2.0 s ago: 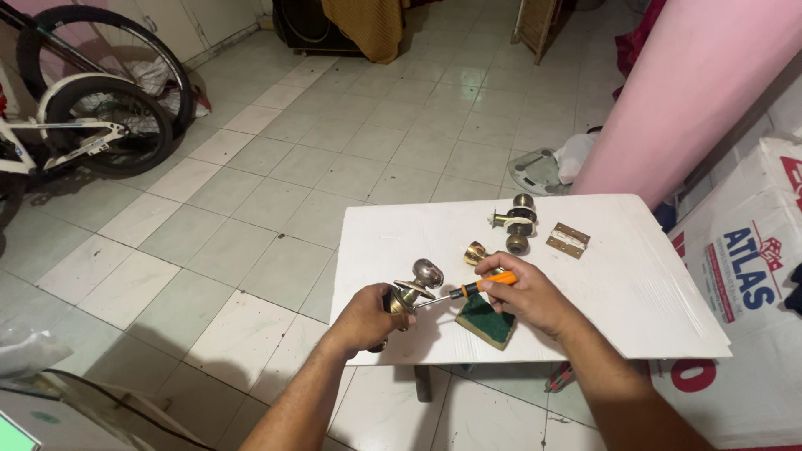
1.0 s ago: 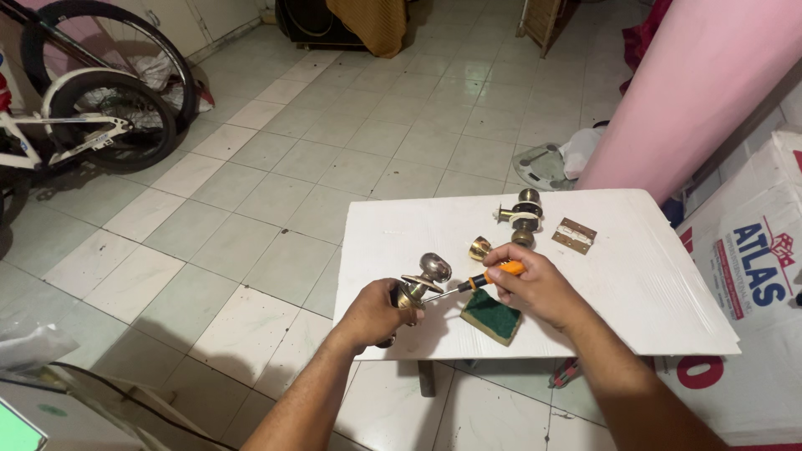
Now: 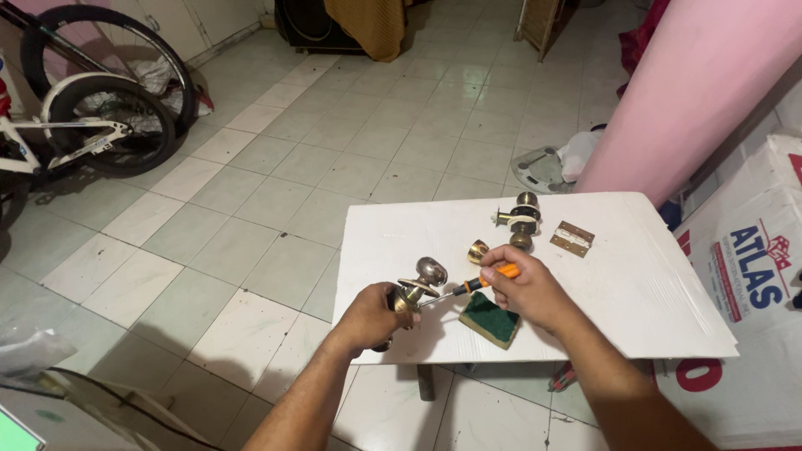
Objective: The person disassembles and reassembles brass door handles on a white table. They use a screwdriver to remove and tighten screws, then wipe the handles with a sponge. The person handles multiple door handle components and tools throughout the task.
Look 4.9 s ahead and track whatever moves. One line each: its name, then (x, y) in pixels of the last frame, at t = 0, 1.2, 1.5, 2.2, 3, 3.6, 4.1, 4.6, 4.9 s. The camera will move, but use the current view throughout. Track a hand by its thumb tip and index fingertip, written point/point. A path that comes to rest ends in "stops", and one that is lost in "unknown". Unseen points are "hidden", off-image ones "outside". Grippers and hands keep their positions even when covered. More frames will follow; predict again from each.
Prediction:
antique brass door knob set with round knobs: (406, 297) (405, 297) (407, 298) (392, 302) (371, 293) (369, 288) stops
orange-handled screwdriver: (471, 286) (469, 290) (469, 291) (453, 299) (430, 294) stops
left hand: (418, 320)/(408, 311) (418, 320)/(407, 307) (418, 322)/(407, 309) (401, 321)/(394, 308) (377, 313)/(370, 303) (376, 311)/(370, 297) stops
right hand: (483, 272)/(480, 269) (482, 283)/(479, 269) (484, 277)/(483, 275) (471, 291)/(469, 289) (446, 285)/(446, 286) (444, 282)/(444, 283) (441, 288)/(440, 280) (439, 287)/(438, 282) (442, 281)/(442, 286)

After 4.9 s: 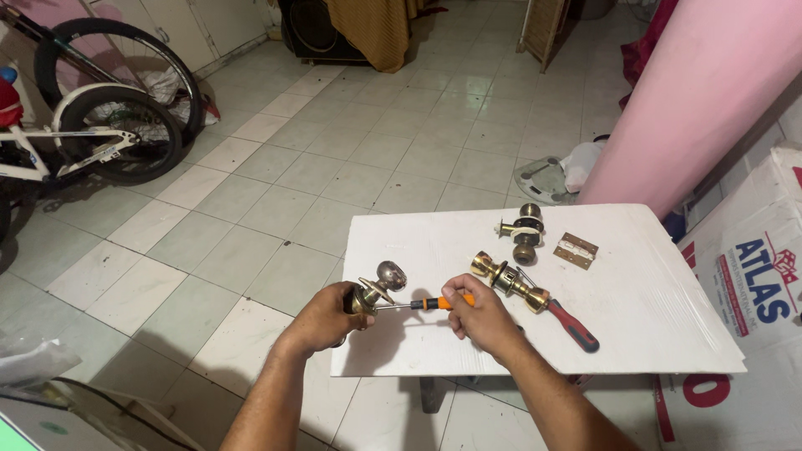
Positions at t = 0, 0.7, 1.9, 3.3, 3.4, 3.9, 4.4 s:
orange-handled screwdriver: (426, 304) (434, 307) (501, 312) hidden hidden hidden hidden
red and black screwdriver: (553, 307) (553, 307) (551, 306) (448, 305) (448, 305) (448, 303) (444, 293)
right hand: (443, 292)/(443, 298) (450, 301)/(446, 301) (562, 325)/(572, 309) (471, 308)/(465, 298) (470, 307)/(466, 296) (471, 304)/(465, 296) (466, 283)/(465, 275)

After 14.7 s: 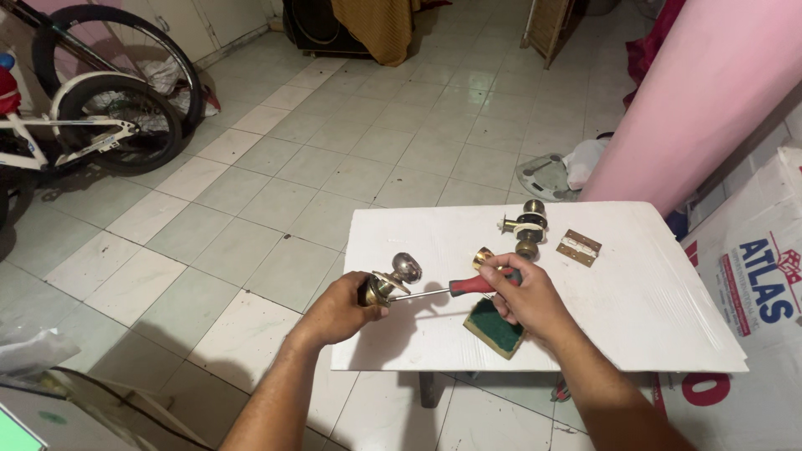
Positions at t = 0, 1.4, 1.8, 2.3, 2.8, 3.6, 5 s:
antique brass door knob set with round knobs: (378, 289) (381, 282) (398, 278) (424, 281) (426, 278) (404, 279) (404, 301)
red and black screwdriver: (459, 287) (485, 273) (470, 262) (446, 268) (452, 265) (474, 275) (500, 269)
left hand: (389, 311)/(380, 292) (390, 292)/(381, 286) (395, 271)/(407, 279) (412, 266)/(435, 278) (409, 269)/(426, 273) (408, 263)/(412, 275) (408, 292)/(413, 298)
right hand: (482, 273)/(480, 269) (528, 271)/(521, 267) (493, 284)/(476, 274) (449, 287)/(439, 275) (448, 285)/(446, 272) (503, 275)/(509, 260) (539, 243)/(537, 233)

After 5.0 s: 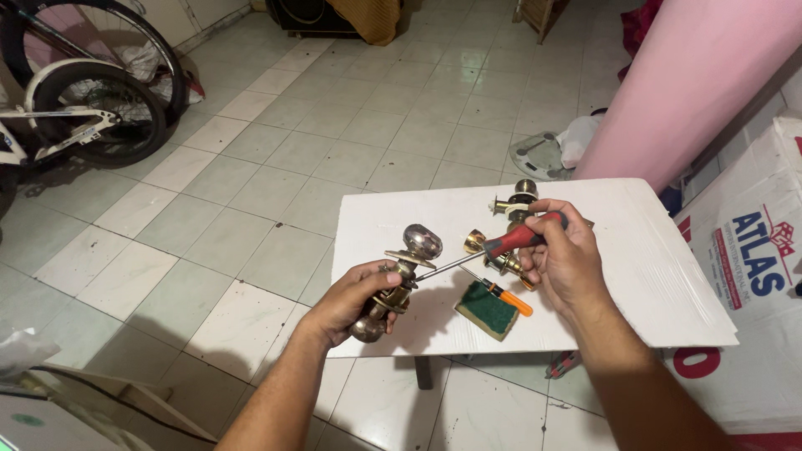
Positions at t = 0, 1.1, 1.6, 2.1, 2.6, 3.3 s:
antique brass door knob set with round knobs: (395, 283) (365, 290) (353, 297) stops
red and black screwdriver: (494, 248) (449, 281) (437, 293) (438, 292) (440, 290) (435, 298)
left hand: (398, 274)/(405, 280) (377, 287)/(365, 294) (367, 295)/(355, 302) stops
right hand: (533, 221)/(532, 210) (480, 267)/(472, 264) (469, 280)/(459, 282) (469, 275)/(458, 275) (470, 272)/(461, 274) (467, 286)/(455, 280)

